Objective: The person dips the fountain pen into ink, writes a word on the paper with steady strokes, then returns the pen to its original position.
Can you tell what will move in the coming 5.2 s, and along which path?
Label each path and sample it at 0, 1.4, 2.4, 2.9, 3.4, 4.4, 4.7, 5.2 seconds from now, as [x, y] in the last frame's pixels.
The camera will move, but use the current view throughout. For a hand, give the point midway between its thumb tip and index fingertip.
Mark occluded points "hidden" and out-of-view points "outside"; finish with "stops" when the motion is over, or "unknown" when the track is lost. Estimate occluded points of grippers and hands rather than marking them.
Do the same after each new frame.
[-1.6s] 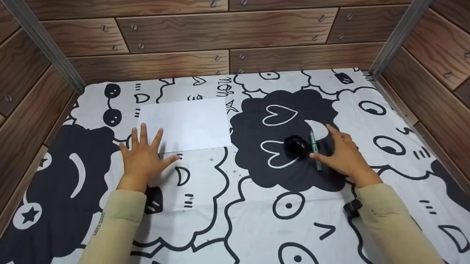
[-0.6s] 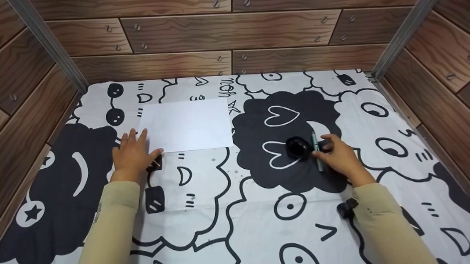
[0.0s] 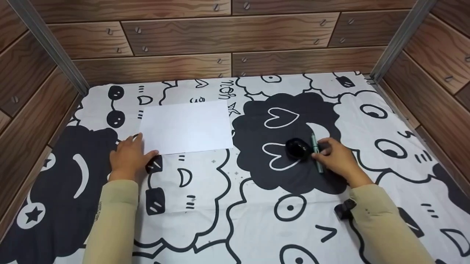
white sheet of paper: [187, 127] [186, 127] [185, 127] [185, 123] [189, 125] [208, 136] [211, 138] [219, 142]
green fountain pen: [316, 153] [319, 153] [323, 151] [326, 148] [328, 142] [335, 141] [336, 142] [331, 143]
left hand: [159, 145] [155, 147] [148, 144] [148, 144] [153, 146] [171, 153] [175, 155] [184, 159]
right hand: [319, 151] [321, 152] [326, 150] [328, 149] [332, 144] [337, 143] [332, 141] [325, 143]

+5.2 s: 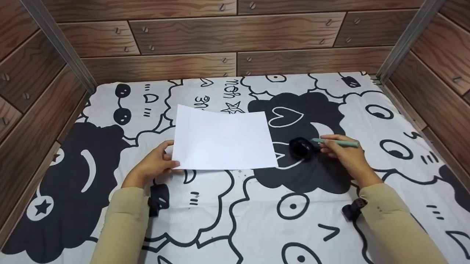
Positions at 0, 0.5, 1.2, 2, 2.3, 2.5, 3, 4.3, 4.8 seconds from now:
white sheet of paper: [223, 140] [232, 144] [234, 149] stops
green fountain pen: [335, 142] [333, 143] [326, 144] stops
left hand: [188, 157] [195, 161] [196, 166] stops
right hand: [329, 143] [323, 146] [317, 148] stops

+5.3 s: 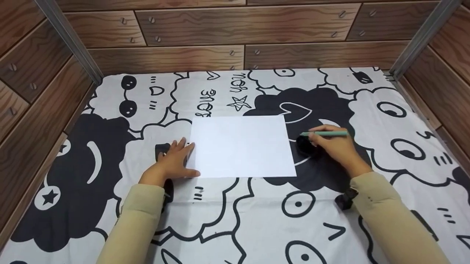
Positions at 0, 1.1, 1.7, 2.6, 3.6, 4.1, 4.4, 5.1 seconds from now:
green fountain pen: [323, 133] [280, 124] [261, 125] [250, 133] [259, 133] [266, 133] [270, 133] [278, 132]
right hand: [314, 137] [275, 127] [256, 129] [248, 139] [256, 139] [263, 139] [267, 139] [275, 138]

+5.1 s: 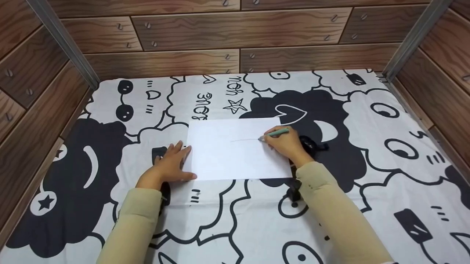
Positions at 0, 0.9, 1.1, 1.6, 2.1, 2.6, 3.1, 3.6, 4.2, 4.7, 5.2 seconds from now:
green fountain pen: [273, 134] [263, 128] [260, 128] [259, 129] [260, 131] [260, 135] [257, 139] [251, 144] [248, 146] [254, 136] [259, 135]
right hand: [270, 140] [260, 133] [257, 134] [257, 135] [257, 137] [256, 142] [253, 147] [248, 151] [244, 153] [249, 142] [256, 140]

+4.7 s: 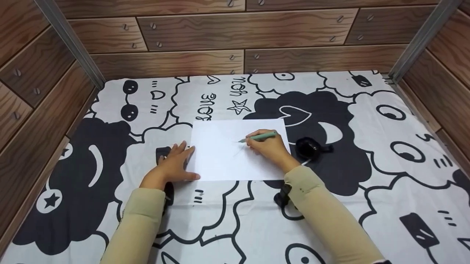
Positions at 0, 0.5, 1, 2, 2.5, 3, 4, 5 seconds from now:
green fountain pen: [258, 137] [263, 136] [264, 137] [270, 142] [272, 146] [277, 149] [280, 149] [292, 139]
right hand: [253, 143] [260, 141] [260, 142] [266, 148] [269, 152] [272, 155] [273, 152] [285, 140]

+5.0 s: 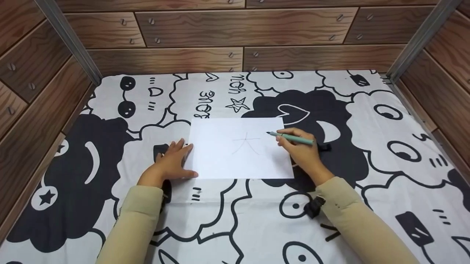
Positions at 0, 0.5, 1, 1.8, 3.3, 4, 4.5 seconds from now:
green fountain pen: [290, 137] [306, 134] [324, 134] [342, 138] [335, 154] [331, 161] [329, 160]
right hand: [283, 138] [299, 135] [315, 134] [331, 137] [335, 147] [330, 156] unknown

